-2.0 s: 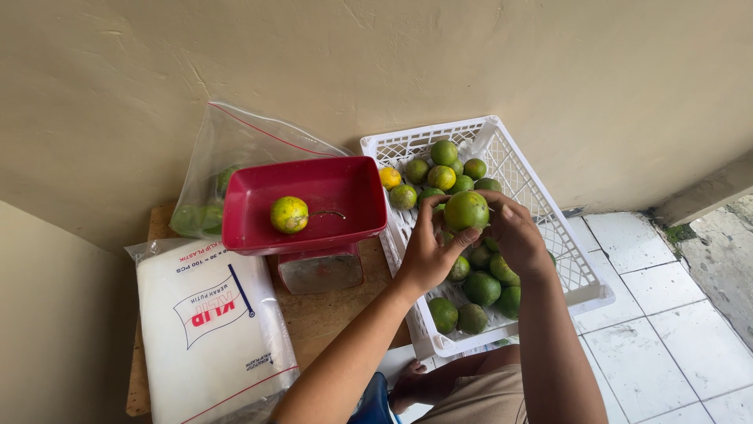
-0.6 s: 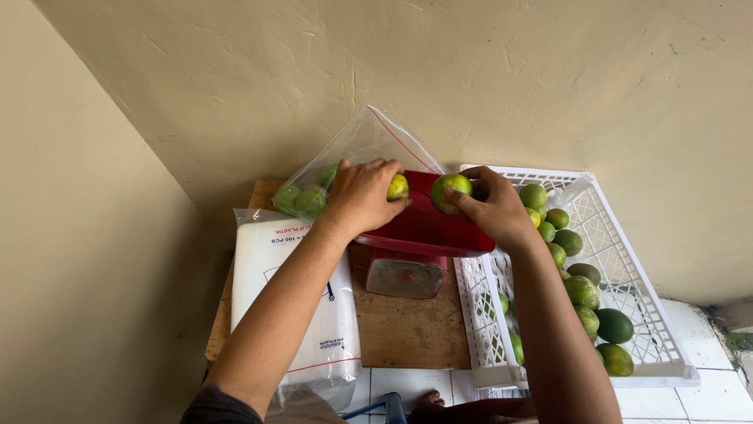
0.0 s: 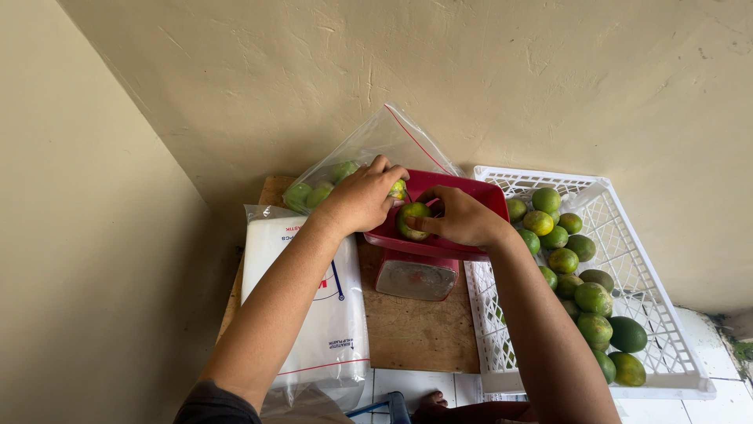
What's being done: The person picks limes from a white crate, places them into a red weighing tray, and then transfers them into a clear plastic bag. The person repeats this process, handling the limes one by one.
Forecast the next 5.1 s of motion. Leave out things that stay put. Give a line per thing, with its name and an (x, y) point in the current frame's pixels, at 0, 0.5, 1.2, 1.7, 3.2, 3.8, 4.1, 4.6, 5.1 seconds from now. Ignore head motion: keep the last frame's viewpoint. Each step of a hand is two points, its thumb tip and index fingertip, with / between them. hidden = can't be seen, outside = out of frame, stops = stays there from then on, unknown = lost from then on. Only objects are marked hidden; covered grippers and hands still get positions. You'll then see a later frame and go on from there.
large green lime with yellow patch: (414, 220) (406, 222) (397, 219) stops
olive-green lime: hidden hidden hidden hidden hidden (574, 261) (587, 264) stops
dark green lime: hidden hidden hidden hidden (545, 278) (552, 250) (546, 240) (551, 244) (545, 242)
left hand: (393, 202)/(402, 182) (394, 193)/(399, 182) (391, 194)/(401, 182) (399, 199)/(405, 183) (514, 312)/(510, 299) (576, 255)/(556, 235) (559, 230)/(551, 227) (559, 227)/(558, 234) (562, 239)/(556, 234)
right hand: (408, 220)/(420, 199) (401, 217)/(409, 201) (393, 215)/(409, 201) (419, 216)/(426, 202) (551, 294)/(551, 263) (552, 269)/(565, 259) (616, 248)/(586, 244) (584, 268)/(606, 248) (570, 275)/(601, 243)

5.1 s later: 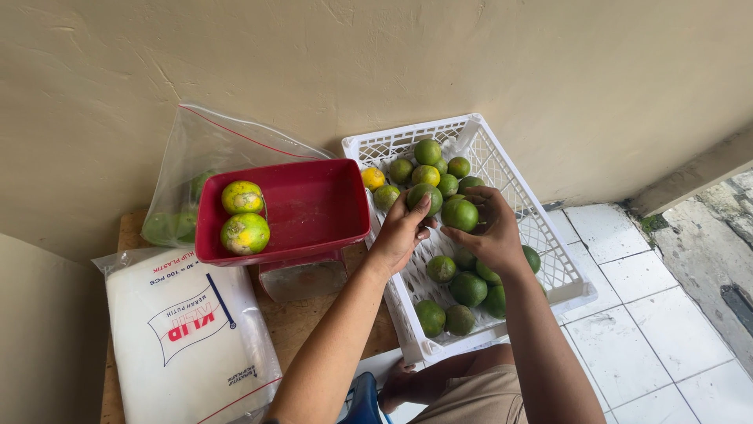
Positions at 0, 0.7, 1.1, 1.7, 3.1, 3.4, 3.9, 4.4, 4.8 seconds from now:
olive-green lime: (460, 214) (478, 201) (474, 215) (472, 213) (470, 217) (484, 210) (487, 210) (473, 216) (462, 222)
dark green lime: (425, 200) (426, 201) (425, 202) (432, 202) (429, 201) (438, 214) (440, 236) (432, 243) (425, 249)
left hand: (429, 196)/(427, 192) (411, 185)/(423, 179) (439, 201)/(422, 187) (419, 191)/(430, 171) (445, 201)/(433, 172) (455, 218)/(441, 196) (438, 248)/(433, 221) (426, 257)/(423, 247) (462, 243)/(454, 198)
right hand: (444, 231)/(467, 189) (493, 201)/(482, 178) (488, 201)/(458, 201) (464, 213)/(471, 191) (485, 193)/(463, 193) (502, 190)/(485, 197) (493, 194)/(490, 194) (475, 201)/(474, 193) (467, 206)/(457, 201)

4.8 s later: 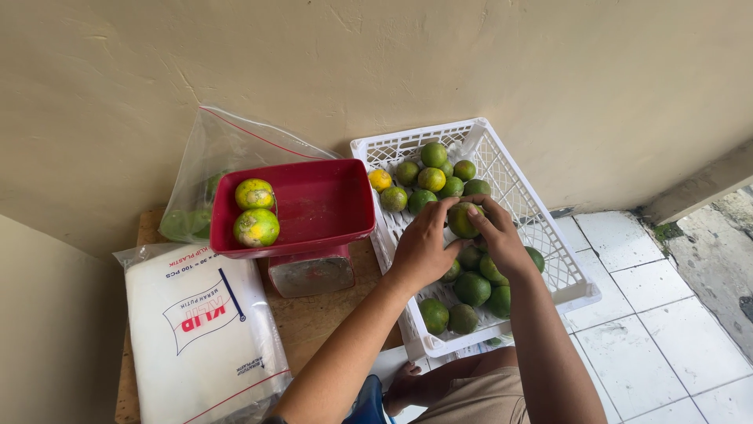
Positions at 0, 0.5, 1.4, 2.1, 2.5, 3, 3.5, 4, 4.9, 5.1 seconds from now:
olive-green lime: (465, 219) (445, 231) (290, 189) stops
dark green lime: (429, 246) (419, 253) (419, 253) (419, 253) (419, 253) (419, 253) hidden hidden (428, 214) (422, 208)
green lime with pale blemish: (449, 270) (449, 270) (449, 270) (449, 270) (449, 270) (449, 270) (449, 270) (450, 261) (452, 243) (463, 229)
left hand: (465, 240)/(458, 196) (448, 254)/(433, 212) (237, 217)/(238, 194) (246, 226)/(249, 203) (258, 228)/(253, 199) (376, 251)/(378, 217) (434, 239)/(451, 221) (417, 263)/(434, 238) (441, 226)/(425, 200) (420, 203)/(423, 192)
right hand: (470, 204)/(461, 200) (438, 256)/(433, 207) (292, 213)/(288, 173) (295, 211)/(296, 171) (295, 200)/(298, 175) (412, 200)/(421, 188) (447, 243)/(453, 234) (438, 286)/(442, 259) (434, 254)/(453, 233) (467, 218)/(464, 210)

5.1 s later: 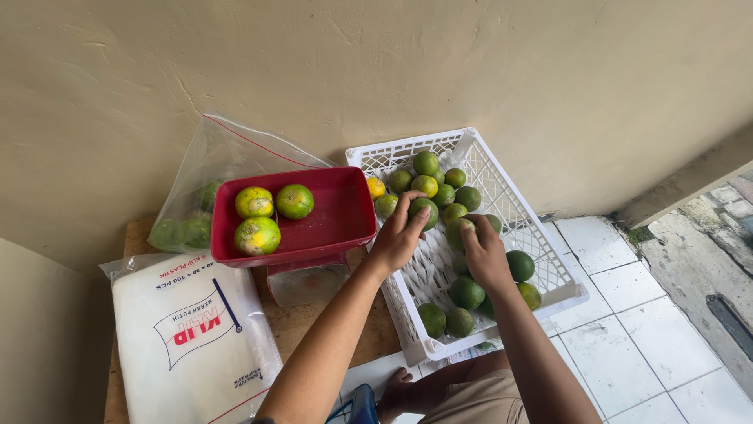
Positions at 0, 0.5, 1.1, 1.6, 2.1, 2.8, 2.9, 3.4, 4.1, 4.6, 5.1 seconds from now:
green lime with pale blemish: (461, 233) (464, 224) (458, 226) (463, 228) (464, 223) (462, 219) (460, 218) (460, 220) (473, 221) stops
left hand: (422, 208)/(424, 197) (426, 205)/(430, 195) (438, 221)/(411, 192) (436, 228)/(431, 188) (447, 238)/(422, 204) (441, 233)/(418, 197) (443, 233)/(418, 201) (436, 222)/(433, 180) (425, 213)/(435, 189) (433, 214)/(436, 196) (440, 216)/(440, 206)
right hand: (465, 222)/(462, 215) (453, 234)/(461, 204) (463, 222)/(460, 206) (490, 220)/(464, 211) (462, 227)/(466, 207) (447, 234)/(471, 207) (447, 232)/(467, 208) (453, 231)/(469, 207) (477, 218)/(471, 206) (448, 232)/(471, 209) (463, 221)/(463, 216)

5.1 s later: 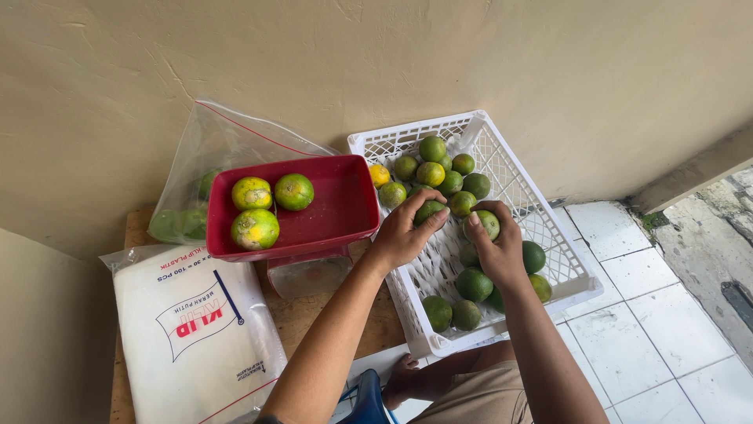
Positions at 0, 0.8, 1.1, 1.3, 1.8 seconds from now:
dark green lime: (431, 214) (437, 223) (443, 226) (445, 221) (456, 218)
green lime with pale blemish: (482, 226) (419, 266) stops
left hand: (447, 210)/(447, 198) (442, 208)/(436, 203) (448, 212)/(439, 207) (432, 205)/(444, 201) (433, 214)/(442, 205)
right hand: (471, 213)/(471, 208) (439, 251)/(452, 206) (437, 246)/(450, 203) (442, 242)/(456, 202) (446, 232)/(469, 200)

